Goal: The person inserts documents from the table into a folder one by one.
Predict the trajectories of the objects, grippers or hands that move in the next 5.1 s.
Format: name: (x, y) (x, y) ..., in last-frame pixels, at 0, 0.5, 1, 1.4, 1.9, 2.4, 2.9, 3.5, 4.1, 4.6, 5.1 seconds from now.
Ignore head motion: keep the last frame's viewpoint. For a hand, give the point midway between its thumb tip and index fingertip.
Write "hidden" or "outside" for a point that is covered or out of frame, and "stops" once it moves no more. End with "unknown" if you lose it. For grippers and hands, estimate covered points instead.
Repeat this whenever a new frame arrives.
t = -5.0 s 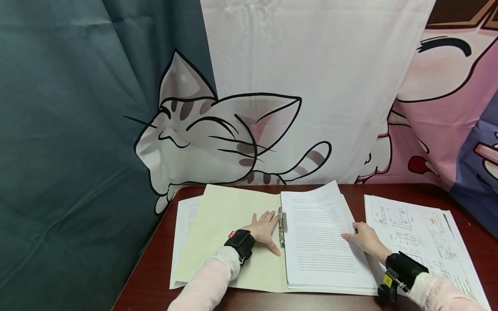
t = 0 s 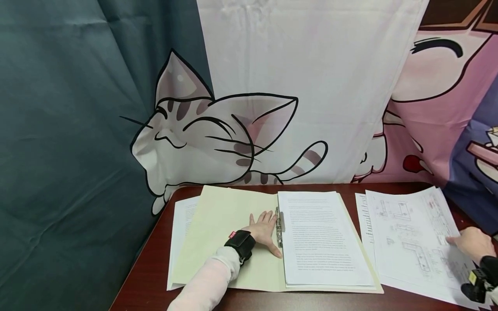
technical drawing sheet with red stamp: (414, 238) (417, 228) (419, 217) (381, 217) (340, 224) (323, 228) (320, 233) stops

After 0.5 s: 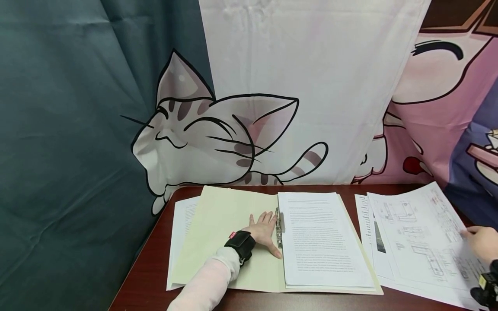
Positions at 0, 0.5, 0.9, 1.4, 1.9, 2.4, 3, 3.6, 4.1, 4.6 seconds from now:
technical drawing sheet with red stamp: (416, 229) (419, 218) (381, 218) (340, 225) (323, 229) (320, 234) stops

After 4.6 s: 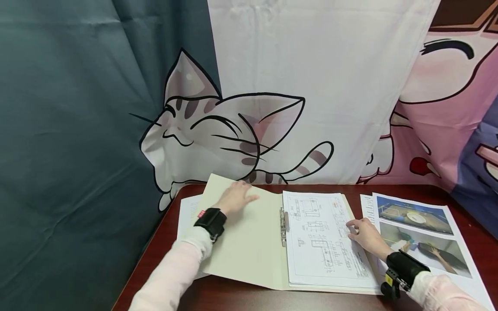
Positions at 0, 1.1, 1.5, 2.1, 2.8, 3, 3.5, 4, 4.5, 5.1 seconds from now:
white printed text sheet: (188, 212) (190, 210) (188, 211) (184, 219) (177, 184) (183, 166) (233, 153) (280, 170) (301, 186) (309, 194)
left hand: (248, 191) (176, 223) (173, 226) (168, 219) (152, 168) (154, 155) (194, 145) (242, 156) (264, 168) (271, 176)
right hand: (343, 232) (343, 232) (343, 232) (344, 232) (343, 232) (343, 232) (343, 232) (342, 219) (334, 195) (331, 195)

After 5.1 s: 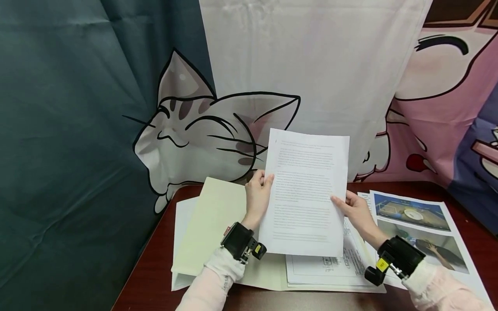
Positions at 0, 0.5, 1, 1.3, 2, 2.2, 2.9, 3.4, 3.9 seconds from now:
white printed text sheet: (305, 194) (324, 198) (334, 222) (328, 228) (323, 232) (322, 232) stops
left hand: (267, 176) (265, 185) (271, 222) (271, 230) unknown
right hand: (328, 194) (344, 197) (355, 216) (350, 221) (343, 227) (343, 228) (342, 226) (340, 229) (339, 228)

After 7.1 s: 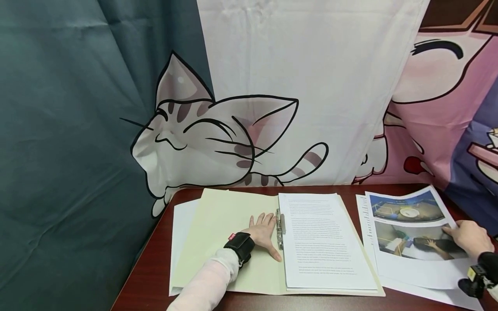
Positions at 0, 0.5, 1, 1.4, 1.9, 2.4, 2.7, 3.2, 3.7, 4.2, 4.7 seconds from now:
sheet with two color photos: (416, 234) (395, 230) (373, 226) (357, 222) (328, 226) (324, 228) (322, 231) (320, 234) stops

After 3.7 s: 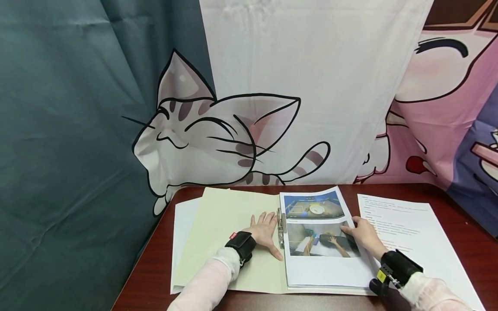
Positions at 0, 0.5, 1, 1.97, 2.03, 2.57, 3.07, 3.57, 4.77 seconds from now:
diagram sheet with wide blank margins: (182, 223) (182, 223) (182, 223) (182, 223) (182, 223) (186, 212) (183, 217) (184, 216) (183, 166)

